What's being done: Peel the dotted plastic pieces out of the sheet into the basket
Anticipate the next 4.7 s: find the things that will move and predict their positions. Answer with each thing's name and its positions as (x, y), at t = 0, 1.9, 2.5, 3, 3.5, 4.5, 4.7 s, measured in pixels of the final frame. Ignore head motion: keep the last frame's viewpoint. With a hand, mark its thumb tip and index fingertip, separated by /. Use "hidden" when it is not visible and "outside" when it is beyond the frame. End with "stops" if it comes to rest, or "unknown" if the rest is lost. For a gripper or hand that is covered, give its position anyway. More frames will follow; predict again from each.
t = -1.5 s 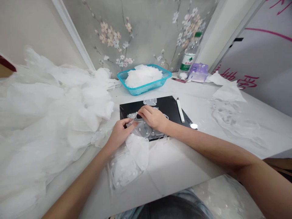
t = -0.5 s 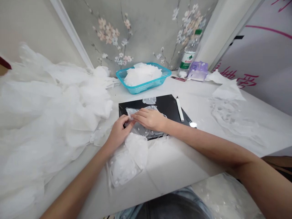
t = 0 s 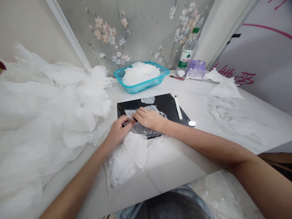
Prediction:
dotted plastic piece: hidden (149, 94) (137, 110) (138, 112) (167, 84) (155, 100) (155, 100)
left hand: (134, 121)/(132, 126) (127, 120)/(125, 126) (132, 126)/(130, 133) (130, 117)/(129, 124) (124, 119)/(120, 128) (134, 118)/(124, 114) (132, 121)/(125, 111)
right hand: (135, 117)/(135, 118) (157, 92)/(155, 89) (135, 111)/(139, 111) (132, 110)/(143, 112) (169, 76)/(169, 79) (139, 112)/(139, 112) (136, 119)/(135, 114)

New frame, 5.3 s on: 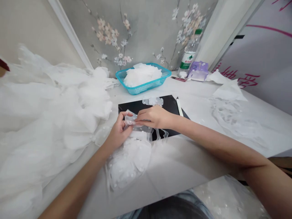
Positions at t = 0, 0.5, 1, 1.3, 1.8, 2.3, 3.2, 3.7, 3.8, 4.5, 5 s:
white dotted plastic sheet: (132, 153) (132, 154) (131, 156) (133, 152) (135, 146) (133, 142) (128, 149) (127, 150) (127, 150) (127, 150) (129, 146)
dotted plastic piece: (130, 119) (155, 84) (150, 97) (147, 103) hidden hidden (151, 102) stops
left hand: (135, 126)/(131, 118) (133, 125)/(133, 117) (131, 129)/(129, 133) (127, 116)/(131, 118) (140, 130)/(137, 130) (134, 125)/(129, 120) (138, 128)/(130, 119) (138, 128)/(130, 117) (138, 129)/(131, 118) (136, 128)/(132, 116) (132, 123)/(131, 119)
right hand: (137, 122)/(138, 124) (163, 77)/(162, 83) unknown

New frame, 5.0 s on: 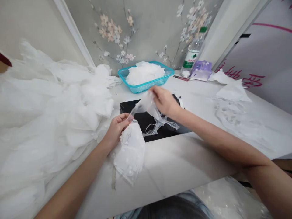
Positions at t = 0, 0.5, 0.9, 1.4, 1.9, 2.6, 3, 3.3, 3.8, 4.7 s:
white dotted plastic sheet: (131, 145) (131, 146) (132, 147) (133, 144) (134, 146) (133, 147) (133, 148) (133, 148) (134, 149) (131, 152)
dotted plastic piece: hidden hidden hidden hidden hidden (135, 111) (128, 112) (127, 114) (125, 115) (127, 129)
left hand: (134, 122)/(134, 117) (138, 120)/(137, 122) (135, 116)/(138, 122) (133, 118)/(133, 126) (133, 119)/(134, 115) (125, 115)/(129, 115) (128, 114)/(129, 113) (123, 112)/(125, 117) (119, 112)/(120, 119) (127, 113)/(137, 122)
right hand: (151, 95)/(147, 97) (138, 119)/(137, 116) (139, 114)/(137, 115) (160, 83)/(161, 87) (141, 102)/(148, 109) (139, 118)/(141, 109) (135, 119)/(138, 118) (137, 122)/(137, 121) (137, 123)/(138, 123) (147, 129)/(143, 130)

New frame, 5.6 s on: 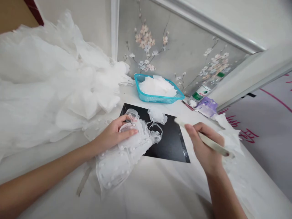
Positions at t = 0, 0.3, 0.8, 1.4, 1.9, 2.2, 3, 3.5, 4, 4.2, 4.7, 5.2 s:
white dotted plastic sheet: (125, 153) (126, 157) (126, 161) (127, 162) (127, 163) (128, 163) (129, 158) (126, 162) (128, 159) (126, 157) (128, 158) (128, 158)
white craft knife: (205, 139) (197, 144) (194, 157) (187, 164) (175, 161) (179, 159) (186, 159) (161, 149) (168, 148) (177, 150) (178, 143) (182, 130)
dotted plastic piece: (129, 133) (131, 135) (133, 140) (133, 142) (134, 144) (135, 144) (131, 134) (137, 142) (129, 131) (114, 120) (138, 129) (167, 125)
left hand: (139, 131)/(136, 123) (143, 135)/(140, 126) (145, 141)/(143, 135) (144, 145)/(144, 140) (145, 149)/(147, 140) (146, 148)/(146, 137) (136, 122)/(135, 125) (144, 135)/(143, 139) (131, 118)/(131, 122) (115, 111)/(117, 113) (141, 132)/(141, 118) (138, 149)/(143, 142)
right hand: (186, 128)/(189, 134) (175, 141)/(174, 133) (168, 151)/(165, 145) (163, 153)/(154, 151) (158, 150)/(152, 146) (160, 151)/(155, 146) (165, 150)/(160, 147) (151, 151)/(155, 149) (158, 147)/(163, 150) (165, 144)/(170, 149) (163, 138)/(170, 140) (173, 126)/(180, 129)

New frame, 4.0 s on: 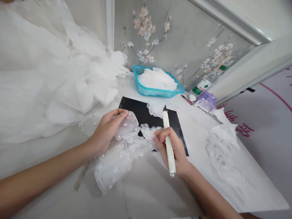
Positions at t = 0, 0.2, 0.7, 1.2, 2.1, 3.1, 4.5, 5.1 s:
white craft knife: (169, 142) (178, 144) (178, 137) (181, 124) (190, 133) (175, 140) (170, 141) (180, 146)
dotted plastic piece: (128, 125) (111, 114) (137, 122) (166, 119) hidden (169, 119) stops
left hand: (129, 111)/(129, 116) (112, 104)/(114, 106) (140, 126)/(140, 112) (137, 143)/(142, 136) (143, 134)/(146, 138) (139, 124)/(144, 122) (148, 138)/(147, 135) (144, 131)/(144, 127)
right hand: (157, 141)/(163, 144) (164, 138)/(170, 143) (163, 132)/(170, 134) (172, 120)/(179, 123) (174, 125)/(182, 131) (154, 138)/(155, 130) (154, 139)/(150, 135) (167, 136)/(158, 128)

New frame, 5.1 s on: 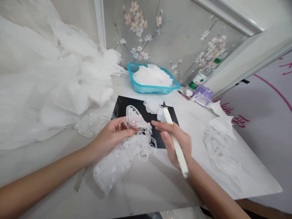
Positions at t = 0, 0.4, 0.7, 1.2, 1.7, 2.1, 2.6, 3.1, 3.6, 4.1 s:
white craft knife: (175, 141) (160, 139) (162, 141) (187, 137) (188, 149) (186, 148) (183, 156) (183, 170) (173, 182) (180, 177)
left hand: (139, 129)/(140, 125) (142, 132)/(139, 136) (143, 135)/(141, 136) (138, 130)/(132, 129) (142, 133)/(131, 132) (142, 135)/(134, 134) (142, 138)/(134, 136) (138, 135)/(132, 144) (135, 144)/(136, 142) (136, 141)/(131, 145)
right hand: (162, 133)/(153, 125) (146, 137)/(140, 134) (147, 134)/(141, 132) (188, 130)/(172, 107) (156, 141)/(150, 136) (154, 140)/(148, 136) (152, 143)/(144, 138) (150, 150)/(142, 143) (150, 154)/(139, 150) (156, 148)/(145, 144)

